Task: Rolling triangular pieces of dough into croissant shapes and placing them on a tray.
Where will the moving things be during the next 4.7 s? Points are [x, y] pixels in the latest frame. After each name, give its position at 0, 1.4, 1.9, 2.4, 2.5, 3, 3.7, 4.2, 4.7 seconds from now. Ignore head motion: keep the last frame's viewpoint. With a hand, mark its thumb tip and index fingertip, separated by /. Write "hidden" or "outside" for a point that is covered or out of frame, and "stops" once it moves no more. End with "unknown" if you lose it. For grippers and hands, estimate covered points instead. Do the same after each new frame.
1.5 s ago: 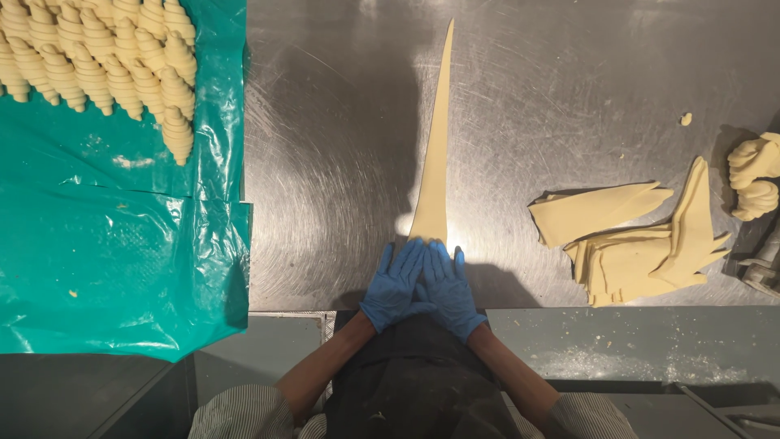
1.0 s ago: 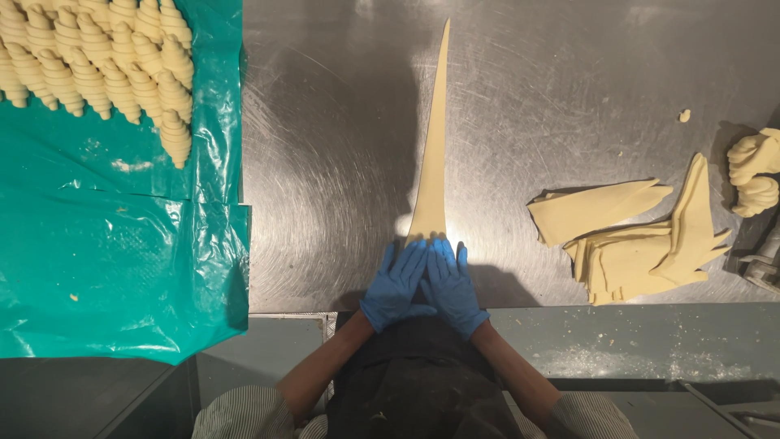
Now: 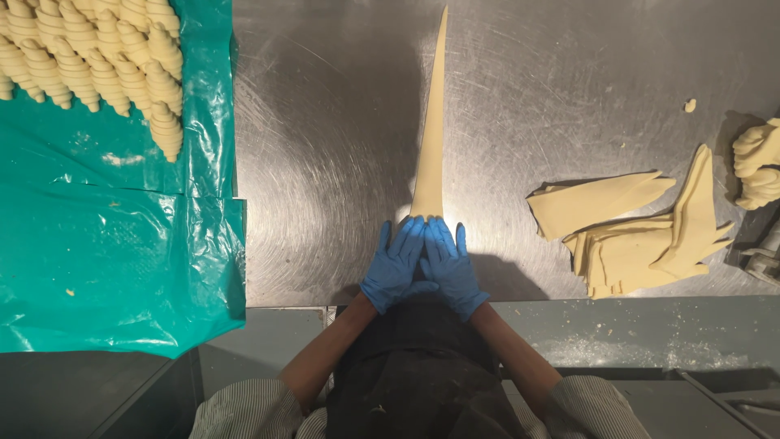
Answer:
triangular croissant dough piece: [429, 183] [429, 173] [429, 165] [429, 165] [430, 165] [439, 201] [441, 215] [444, 215] [449, 216]
left hand: [440, 287]/[423, 226] [421, 219]/[424, 195] [419, 211]/[425, 187] [427, 198]/[439, 168] [428, 192]/[432, 159] [420, 206]/[429, 188] [430, 224]/[435, 200] [439, 230]/[449, 202] [438, 226]/[448, 198]
right hand: [422, 260]/[424, 230] [429, 218]/[430, 201] [428, 208]/[430, 189] [429, 204]/[455, 158] [427, 202]/[457, 142] [447, 215]/[441, 202] [466, 233]/[477, 229] [465, 221]/[478, 223] [473, 220]/[481, 221]

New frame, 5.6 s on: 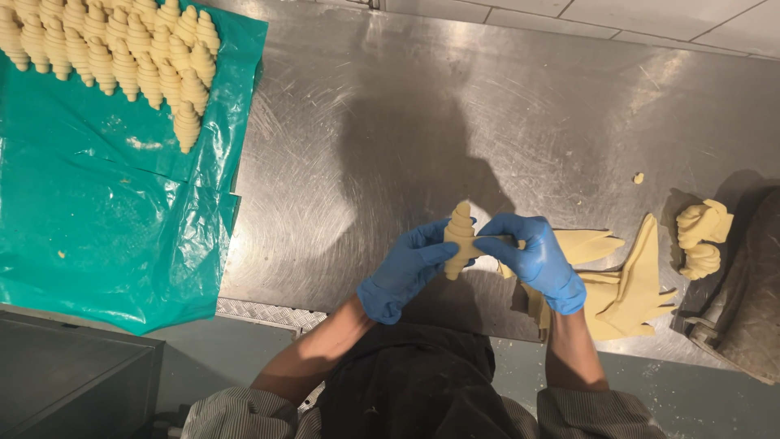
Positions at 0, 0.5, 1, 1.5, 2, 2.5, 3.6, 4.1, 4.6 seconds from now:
triangular croissant dough piece: [459, 239] [459, 238] [462, 239] [460, 236] [460, 237] [459, 234] [453, 224] [446, 220] [425, 219]
left hand: [451, 248]/[463, 226] [452, 250]/[464, 226] [452, 246]/[464, 224] [456, 248]/[471, 222] [454, 246]/[467, 220] [455, 245]/[468, 220] [444, 231]/[461, 212] [433, 230]/[448, 212] [409, 226]/[432, 209]
right hand: [480, 245]/[480, 240] [479, 242]/[476, 235] [486, 243]/[483, 233] [486, 239]/[486, 229] [488, 239]/[492, 227] [482, 237]/[485, 223] [475, 233]/[479, 212] [472, 233]/[473, 215] [452, 228]/[452, 218]

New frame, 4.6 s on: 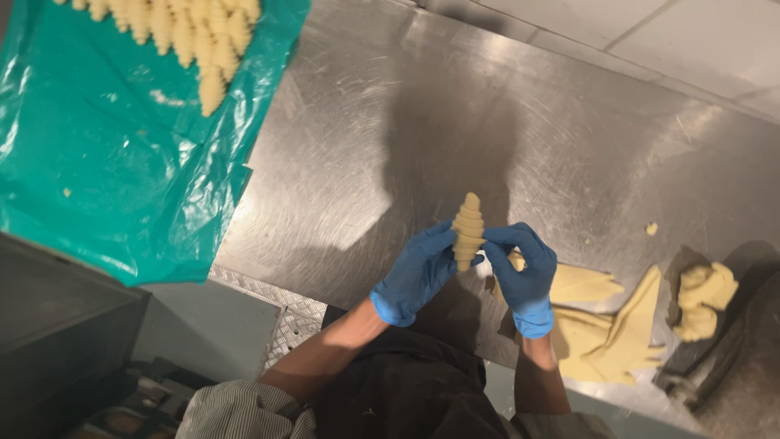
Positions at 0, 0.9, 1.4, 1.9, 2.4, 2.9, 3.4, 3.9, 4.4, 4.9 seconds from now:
triangular croissant dough piece: [468, 230] [211, 141] [225, 95] [229, 79] stops
triangular croissant dough piece: [579, 284] [579, 284] [579, 284] [579, 284] [579, 284] [599, 316] [508, 246] [458, 255] [452, 240] [454, 229]
left hand: [450, 233]/[473, 221] [229, 160]/[219, 135] [241, 114]/[221, 85] [232, 112]/[212, 87] [361, 233]/[348, 207] [491, 297]/[488, 279] [477, 249]/[488, 246] [448, 284]/[450, 270] [448, 320]/[452, 284] [456, 313]/[447, 261]
right hand: [489, 244]/[492, 235] [363, 199]/[360, 182] [401, 200]/[397, 188] [472, 255]/[470, 244] [530, 317]/[583, 303] [533, 315]/[543, 305] [498, 280]/[508, 268] [469, 232]/[461, 222] [448, 222]/[441, 217] [460, 201]/[450, 199]

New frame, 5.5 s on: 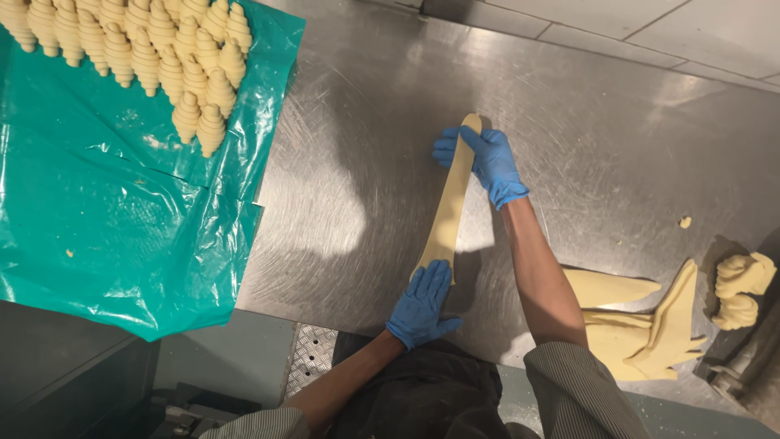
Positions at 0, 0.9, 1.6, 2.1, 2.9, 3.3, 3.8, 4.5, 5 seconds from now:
triangular croissant dough piece: [447, 217] [450, 197] [453, 208] [446, 232] [449, 239] [450, 238] [454, 231] [453, 230] [451, 225]
left hand: [459, 322]/[445, 271] [464, 319]/[450, 268] [463, 320]/[452, 273] [433, 318]/[416, 272] [439, 343]/[429, 289] [444, 348]/[434, 292] [451, 337]/[441, 275] [449, 328]/[441, 273] [449, 301]/[444, 255]
right hand: [463, 130]/[449, 134] [474, 49]/[461, 57] [484, 31]/[470, 42] [447, 309]/[460, 279] [437, 327]/[450, 292] [431, 326]/[443, 293] [433, 311]/[447, 276] [442, 304]/[452, 272] [448, 279]/[451, 257]

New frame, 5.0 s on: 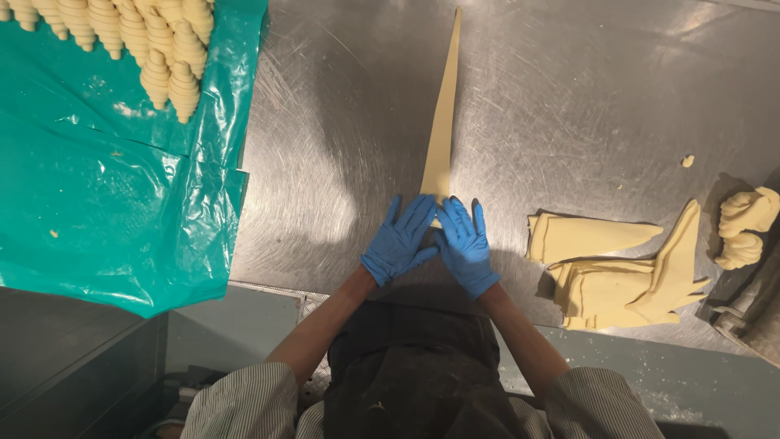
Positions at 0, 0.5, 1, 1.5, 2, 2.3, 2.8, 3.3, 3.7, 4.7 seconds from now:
triangular croissant dough piece: [436, 174] [434, 174] [434, 166] [433, 167] [452, 208] [464, 215] [472, 231] [473, 228] [480, 231] [486, 232]
left hand: [439, 252]/[431, 206] [423, 220]/[431, 202] [424, 214]/[430, 192] [433, 205]/[443, 170] [432, 202]/[441, 188] [455, 229]/[459, 205] [458, 239]/[467, 217] [468, 243]/[477, 217] stops
right hand: [437, 231]/[438, 207] [434, 220]/[436, 209] [435, 212]/[436, 197] [434, 205]/[458, 165] [463, 219]/[459, 205] [470, 233]/[465, 212] [488, 248]/[495, 244] [489, 243]/[488, 233] [496, 240]/[502, 240] [504, 244]/[509, 243]

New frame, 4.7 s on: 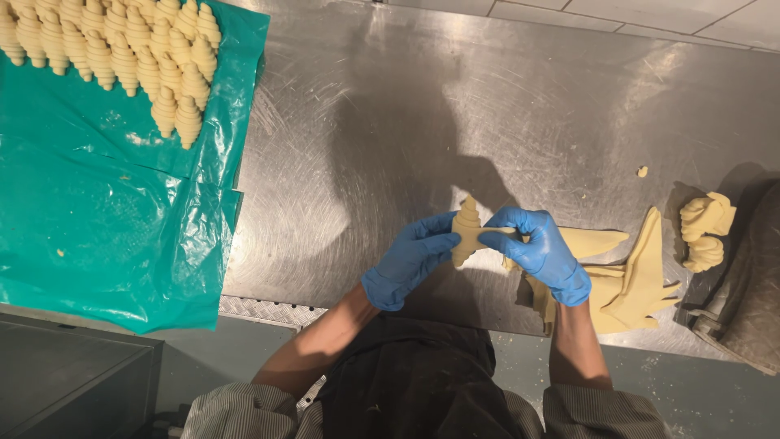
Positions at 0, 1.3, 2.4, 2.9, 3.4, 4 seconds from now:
triangular croissant dough piece: [467, 230] [465, 229] [467, 227] [472, 222] [468, 220] [455, 219]
left hand: [451, 236]/[463, 217] [456, 238]/[469, 217] [455, 230]/[471, 214] [455, 222]/[476, 213] [464, 229]/[478, 212] [440, 222]/[465, 210]
right hand: [483, 240]/[488, 239] [483, 235]/[485, 233] [494, 235]/[491, 228] [496, 231]/[494, 222] [487, 226]/[490, 217] [472, 218]/[477, 192]

